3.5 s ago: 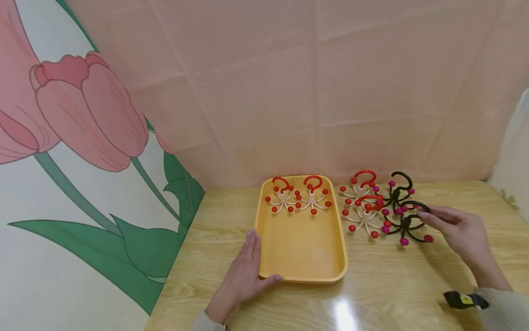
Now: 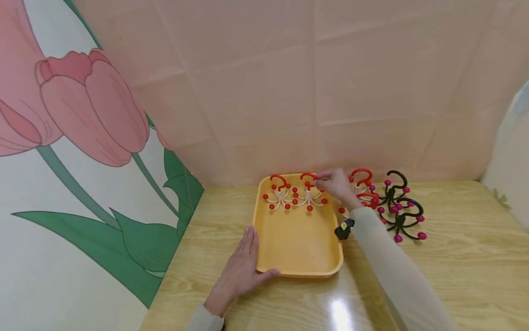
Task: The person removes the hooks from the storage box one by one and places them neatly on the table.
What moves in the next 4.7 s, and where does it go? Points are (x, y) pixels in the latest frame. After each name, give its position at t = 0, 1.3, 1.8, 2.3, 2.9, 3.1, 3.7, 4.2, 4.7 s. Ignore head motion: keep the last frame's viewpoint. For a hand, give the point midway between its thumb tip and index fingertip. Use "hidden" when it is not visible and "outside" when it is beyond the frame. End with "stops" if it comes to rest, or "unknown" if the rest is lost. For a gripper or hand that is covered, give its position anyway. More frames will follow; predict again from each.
white multi-prong hook with red top and beads: (308, 194) (310, 185) (320, 187) (347, 214) (371, 245) (372, 249) (367, 247) stops
right hand: (324, 180) (328, 171) (340, 172) (376, 199) (402, 232) (401, 236) (393, 234) stops

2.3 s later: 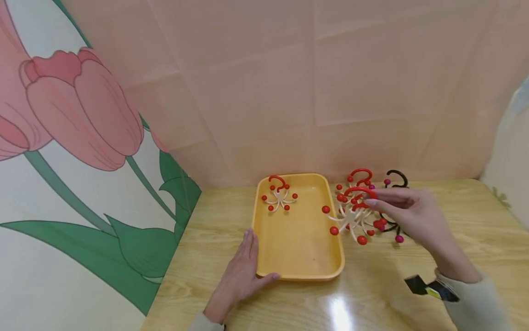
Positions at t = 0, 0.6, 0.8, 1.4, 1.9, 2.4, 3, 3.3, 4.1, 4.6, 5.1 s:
white multi-prong hook with red top and beads: (350, 216) (373, 247) (374, 251) (369, 248) (368, 244) (369, 245) stops
right hand: (378, 201) (404, 233) (403, 238) (395, 235) (395, 231) (394, 232) (376, 211) (347, 202) (298, 183) (292, 184) (289, 185)

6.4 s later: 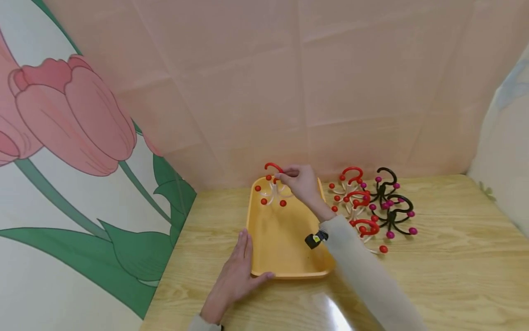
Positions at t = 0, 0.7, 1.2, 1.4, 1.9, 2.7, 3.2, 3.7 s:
white multi-prong hook with red top and beads: (274, 188) (311, 191) (369, 227) (385, 235) (404, 244) (408, 253) (407, 257) (405, 257)
right hand: (287, 175) (334, 169) (401, 206) (421, 212) (440, 219) (437, 236) (433, 244) (431, 245)

